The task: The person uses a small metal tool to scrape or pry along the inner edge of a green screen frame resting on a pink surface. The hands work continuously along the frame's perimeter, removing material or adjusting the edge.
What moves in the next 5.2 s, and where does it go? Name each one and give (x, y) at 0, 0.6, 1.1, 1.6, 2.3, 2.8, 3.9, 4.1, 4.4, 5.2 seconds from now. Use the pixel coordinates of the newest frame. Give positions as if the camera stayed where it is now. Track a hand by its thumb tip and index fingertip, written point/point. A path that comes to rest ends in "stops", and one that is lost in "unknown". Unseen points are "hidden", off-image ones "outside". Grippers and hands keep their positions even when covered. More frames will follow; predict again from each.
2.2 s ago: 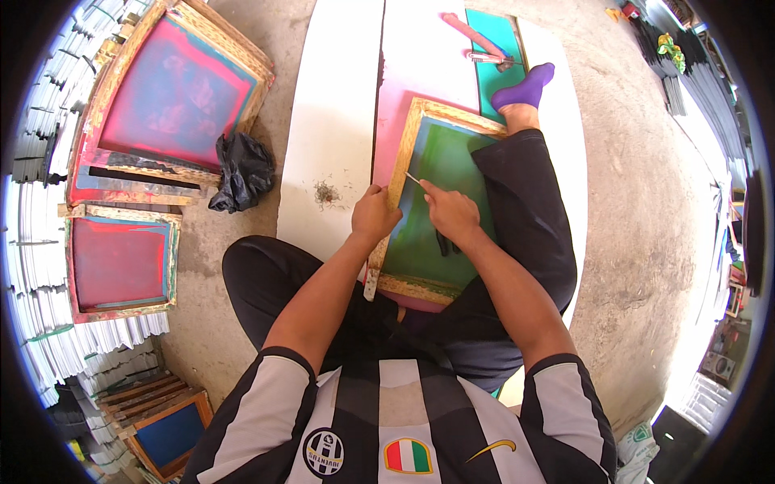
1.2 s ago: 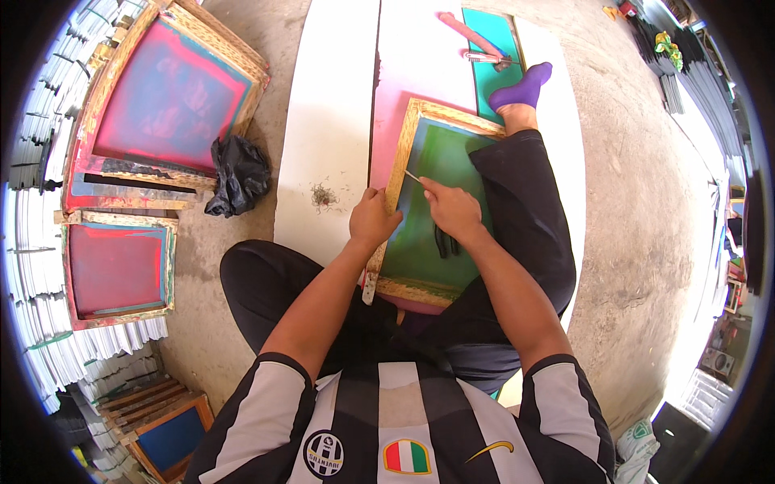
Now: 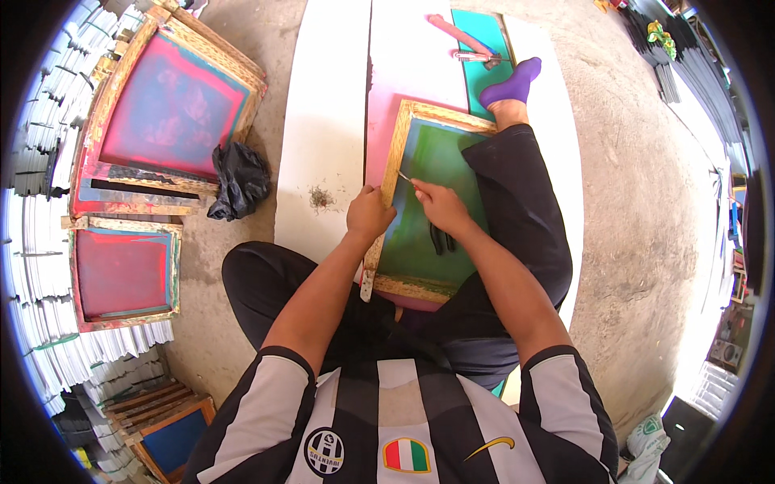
right hand: (424, 195)/(419, 183) (422, 189)/(420, 177) (429, 185)/(425, 171) (429, 185)/(423, 172) (426, 180)/(422, 162) (420, 182)/(416, 172) (429, 187)/(423, 174) (426, 191)/(424, 177) (423, 191)/(419, 177) (421, 182)/(416, 178)

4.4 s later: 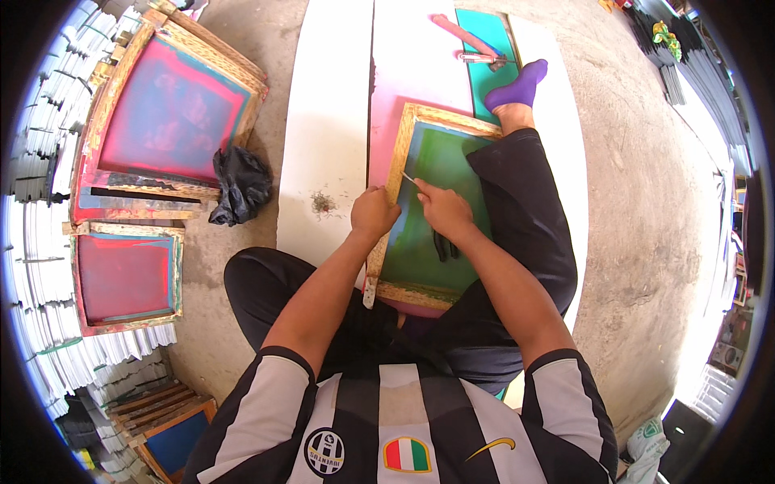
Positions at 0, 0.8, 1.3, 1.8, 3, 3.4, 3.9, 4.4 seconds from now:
red-handled screwdriver: (417, 183) (419, 184) (417, 194) (431, 199) (427, 177) (423, 168) (418, 169) (416, 171)
wooden frame with green screen: (440, 206) (443, 206) (454, 208) (462, 213) (456, 202) stops
left hand: (399, 206)/(386, 198) (403, 209)/(386, 200) (402, 253)/(391, 251) (419, 264)/(405, 259) (398, 219)/(381, 207) (403, 200)/(387, 190) (401, 206)/(388, 184) (399, 208)/(388, 183)
right hand: (425, 196)/(421, 181) (423, 187)/(418, 182) (416, 201)/(416, 191) (428, 204)/(429, 189) (430, 188)/(432, 173) (427, 180)/(423, 166) (427, 183)/(422, 169) (430, 189)/(424, 174)

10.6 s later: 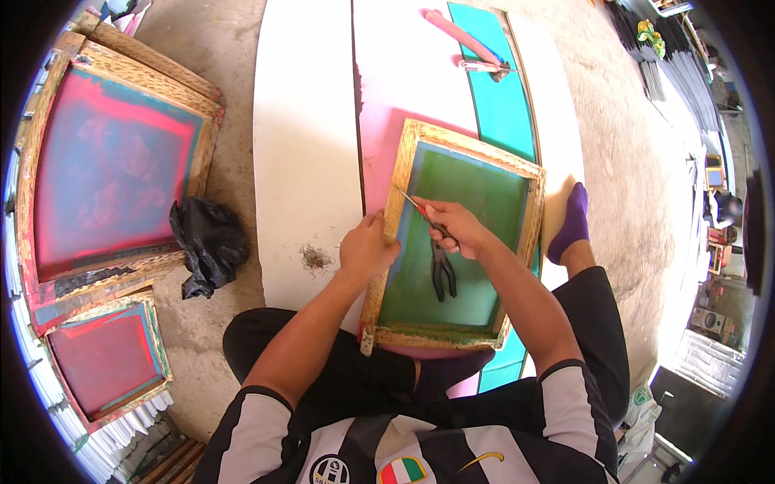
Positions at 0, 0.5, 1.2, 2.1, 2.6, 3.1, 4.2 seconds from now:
red-handled screwdriver: (419, 207) (415, 191) (421, 189) (415, 190) (420, 191) (417, 193) (418, 202)
right hand: (426, 207)/(412, 203) (432, 212)/(420, 191) (434, 207)/(425, 187) (432, 212)/(422, 193) (429, 204)/(418, 186) (422, 201)/(412, 182) (432, 219)/(421, 202)

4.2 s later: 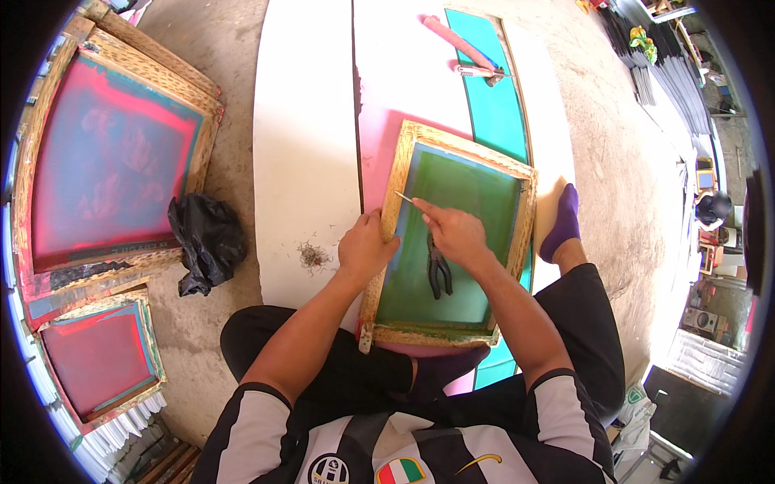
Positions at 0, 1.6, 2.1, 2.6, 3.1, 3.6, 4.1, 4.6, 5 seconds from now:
right hand: (427, 219)/(417, 201) (423, 209)/(413, 196) (431, 226)/(424, 213) (428, 231)/(423, 216) (431, 231)/(426, 215) (428, 225)/(427, 209) (429, 214)/(421, 201) (434, 221)/(428, 208) (432, 228)/(427, 213)

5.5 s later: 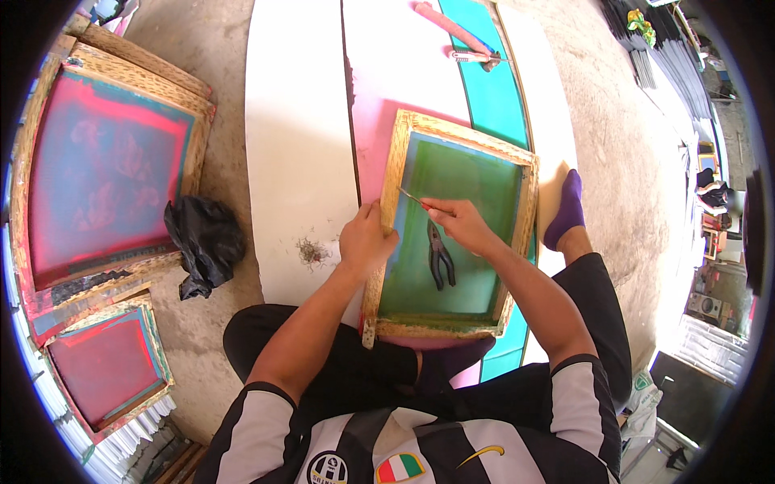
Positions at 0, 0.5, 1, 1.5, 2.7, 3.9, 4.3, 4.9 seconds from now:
red-handled screwdriver: (421, 203) (416, 199) (418, 199) (419, 200) (414, 187) (416, 186) (414, 183) (407, 178)
right hand: (429, 213)/(420, 196) (427, 211)/(420, 195) (430, 204)/(422, 190) (430, 207)/(424, 199) (424, 203)/(418, 184) (423, 199)/(411, 178) (422, 195)/(410, 176) (420, 188)/(411, 172)

